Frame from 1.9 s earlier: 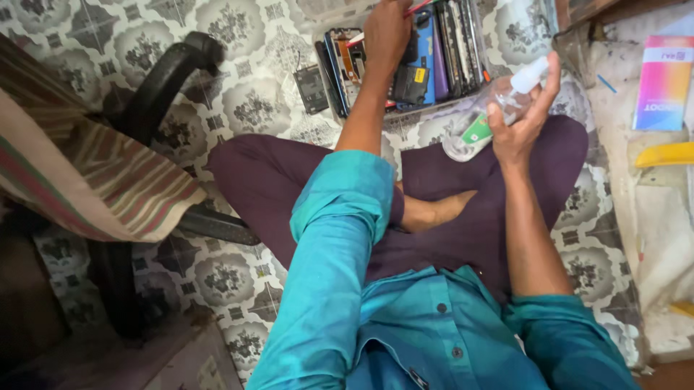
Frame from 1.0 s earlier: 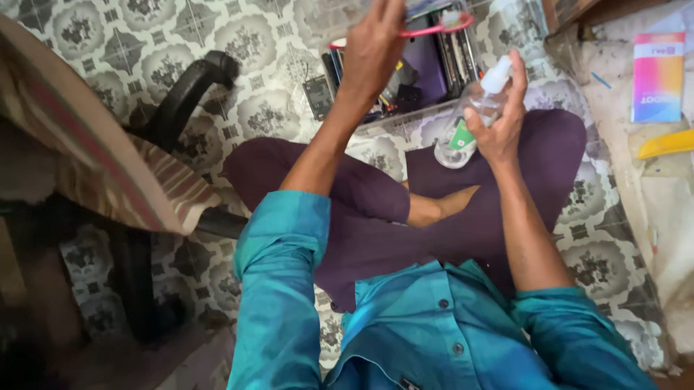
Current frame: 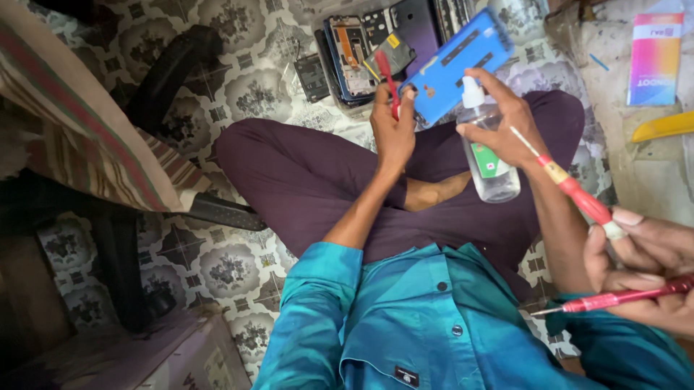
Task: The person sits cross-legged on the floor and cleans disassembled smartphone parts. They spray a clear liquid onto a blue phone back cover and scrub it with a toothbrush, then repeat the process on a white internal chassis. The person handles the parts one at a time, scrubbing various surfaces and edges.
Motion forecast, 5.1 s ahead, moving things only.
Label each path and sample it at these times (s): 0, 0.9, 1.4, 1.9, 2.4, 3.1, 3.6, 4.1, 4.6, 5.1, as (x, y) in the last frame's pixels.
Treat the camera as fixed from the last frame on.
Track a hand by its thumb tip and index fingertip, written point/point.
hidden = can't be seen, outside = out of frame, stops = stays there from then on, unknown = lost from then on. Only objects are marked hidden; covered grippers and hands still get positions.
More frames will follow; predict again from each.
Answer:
clear spray bottle with green label: (486, 146) (503, 153) (489, 162) (509, 140) (511, 158) (535, 69) (517, 41) (500, 15) stops
red and white toothbrush: (395, 100) (407, 109) (415, 113) (410, 112) (400, 110) (394, 117) (385, 118) (386, 115) (387, 116) (399, 129)
blue phone back cover: (455, 67) (467, 86) (470, 100) (464, 101) (458, 97) (447, 96) (439, 95) (442, 92) (442, 81) (434, 76)
left hand: (410, 90)/(407, 92) (421, 106)/(420, 104) (428, 114)/(427, 105) (423, 115)/(421, 104) (417, 108)/(414, 98) (410, 109)/(407, 101) (401, 108)/(402, 100) (402, 105)/(402, 98) (402, 106)/(399, 97) (419, 116)/(405, 90)
right hand: (462, 131)/(469, 72) (473, 134)/(483, 84) (455, 142)/(463, 93) (488, 116)/(502, 70) (480, 132)/(492, 84) (529, 52)/(573, 16) unknown

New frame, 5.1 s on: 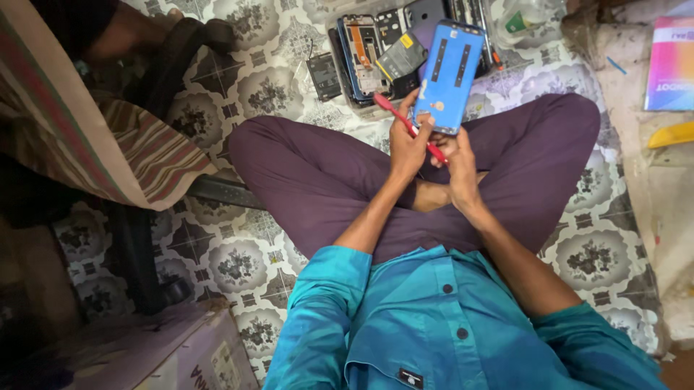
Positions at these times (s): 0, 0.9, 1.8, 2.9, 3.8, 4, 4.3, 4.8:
red and white toothbrush: (412, 129) (437, 151) (426, 131) (428, 122) (423, 110) (455, 81) (428, 122) (424, 163)
blue phone back cover: (449, 77) (415, 101) (411, 109) (415, 110) (407, 104) (409, 103) (403, 104) (394, 97)
left hand: (433, 117)/(419, 90) (374, 90)/(438, 87) (377, 99)/(427, 86) (381, 97)/(431, 88) (369, 92)/(426, 86) (375, 96)/(426, 92) (367, 92)/(420, 83) (358, 85)/(410, 69)
right hand: (445, 143)/(443, 125) (450, 138)/(442, 143) (449, 142)/(447, 143) (447, 139)/(442, 121) (443, 128)/(438, 121) (472, 98)/(470, 95) (453, 129)/(450, 131) (451, 171)/(444, 167)

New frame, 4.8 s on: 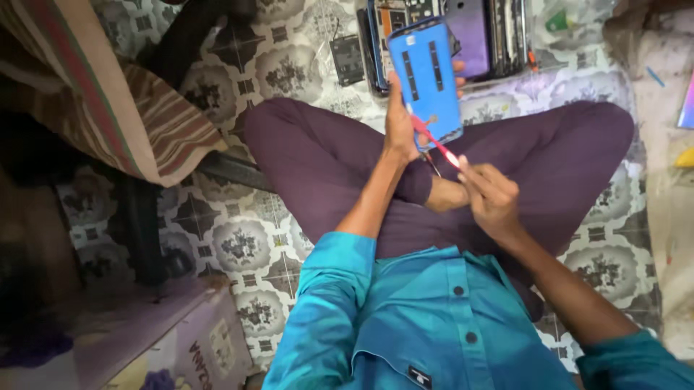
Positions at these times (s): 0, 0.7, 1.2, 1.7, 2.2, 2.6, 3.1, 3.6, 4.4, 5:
red and white toothbrush: (450, 157) (461, 131) (476, 86) (461, 95) (435, 150) (435, 169) (456, 101) (461, 138) (464, 158) (443, 158)
blue phone back cover: (426, 85) (428, 79) (442, 109) (435, 107) (407, 78) (397, 73) (427, 100) (405, 88) stops
left hand: (389, 68)/(447, 56) (387, 72)/(447, 53) (406, 85)/(463, 86) (399, 88)/(455, 90) (368, 67)/(429, 55) (356, 64)/(415, 47) (388, 93)/(450, 83) (368, 84)/(426, 62) (361, 77)/(422, 55) (366, 83)/(420, 60)
right hand: (477, 167)/(471, 163) (473, 151)/(470, 145) (505, 99)/(500, 91) (499, 100)/(490, 90) (452, 167)/(447, 158) (447, 184)/(444, 165) (465, 124)/(456, 111) (472, 153)/(469, 135) (473, 179)/(470, 164) (464, 166)/(464, 166)

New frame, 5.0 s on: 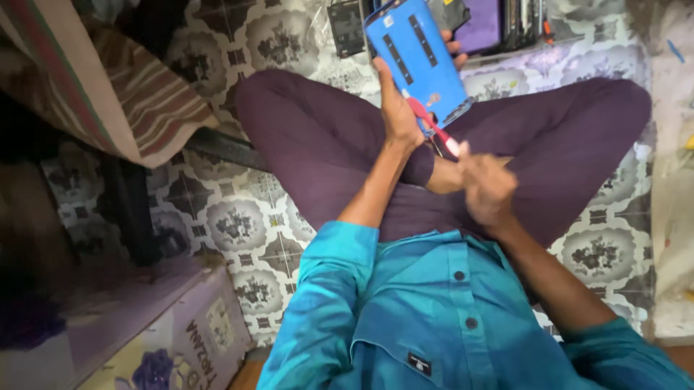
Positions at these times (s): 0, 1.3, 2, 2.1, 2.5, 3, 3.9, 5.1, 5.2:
red and white toothbrush: (451, 145) (451, 102) (475, 84) (502, 60) (482, 69) (451, 93) (452, 156) (481, 94) (498, 81)
blue phone back cover: (418, 65) (437, 85) (443, 91) (442, 91) (448, 99) (439, 76) (435, 72) (459, 80) (457, 81)
left hand: (372, 61)/(432, 38) (400, 73)/(459, 60) (405, 75)/(461, 69) (405, 77)/(461, 71) (412, 80)/(467, 81) (391, 61)/(457, 49) (390, 60)/(459, 49) (415, 67)/(484, 59) (415, 67)/(479, 58)
right hand: (473, 155)/(473, 155) (476, 112)/(474, 114) (489, 105)/(487, 93) (516, 84)/(513, 73) (512, 73)/(510, 58) (464, 124)/(462, 105) (461, 174)/(463, 154) (489, 115)/(494, 102) (497, 103)/(502, 89)

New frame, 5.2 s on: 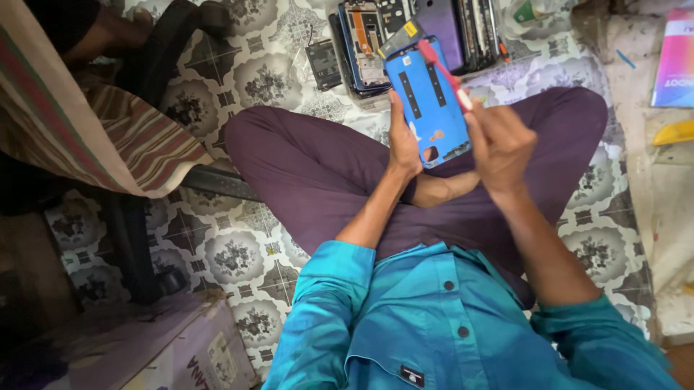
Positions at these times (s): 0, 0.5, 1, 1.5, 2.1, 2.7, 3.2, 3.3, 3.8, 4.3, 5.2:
red and white toothbrush: (462, 97) (468, 87) (460, 116) (444, 166) (460, 144) (496, 142) (494, 131) (465, 147) (446, 159) (431, 130) (433, 110)
blue phone back cover: (428, 102) (426, 103) (412, 92) (396, 79) (398, 86) (401, 89) (408, 89) (413, 88) (402, 86) (404, 90) (420, 102)
left hand: (389, 93)/(446, 80) (387, 95)/(444, 83) (370, 87)/(430, 69) (353, 81)/(407, 52) (356, 84)/(411, 59) (359, 79)/(416, 59) (371, 79)/(432, 68) (370, 79)/(429, 65) (361, 82)/(408, 53) (364, 87)/(411, 60) (384, 95)/(435, 75)
right hand: (464, 117)/(466, 105) (469, 113)/(470, 111) (470, 129)/(471, 126) (462, 171)/(463, 159) (462, 169)/(462, 171) (513, 151)/(502, 141) (500, 136)/(495, 131) (487, 144)/(482, 139) (460, 167)/(456, 151) (444, 150)/(440, 136) (444, 123)/(444, 108)

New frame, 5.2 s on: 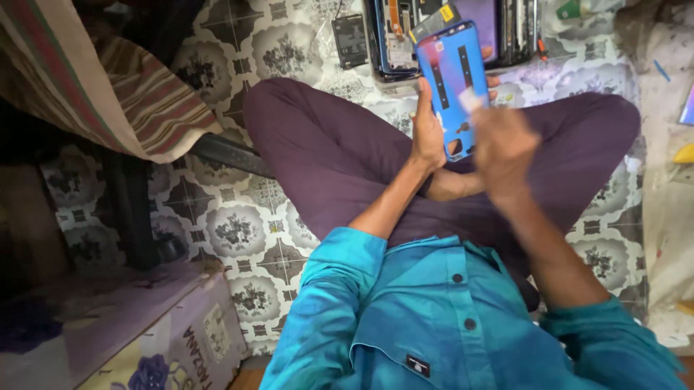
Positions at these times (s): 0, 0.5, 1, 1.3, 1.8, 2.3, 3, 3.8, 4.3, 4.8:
red and white toothbrush: (470, 101) (495, 98) (486, 148) (480, 163) (489, 120) (462, 113) (451, 107) (476, 104) (497, 111) (518, 94)
blue phone back cover: (454, 91) (446, 82) (423, 75) (421, 74) (435, 79) (440, 81) (459, 82) (446, 87) (353, 44) (311, 31)
left hand: (418, 79)/(474, 64) (406, 71)/(461, 52) (385, 67)/(438, 36) (379, 66)/(426, 34) (393, 73)/(445, 47) (402, 75)/(451, 53) (418, 80)/(469, 64) (406, 78)/(456, 59) (337, 39)/(346, 27) outside
right hand: (479, 116)/(481, 100) (503, 116)/(506, 99) (497, 154)/(496, 142) (492, 175)/(487, 172) (482, 153)/(479, 149) (476, 127)/(474, 117) (475, 115)/(475, 106) (478, 131)/(478, 128) (496, 129)/(500, 121) (515, 112)/(522, 97)

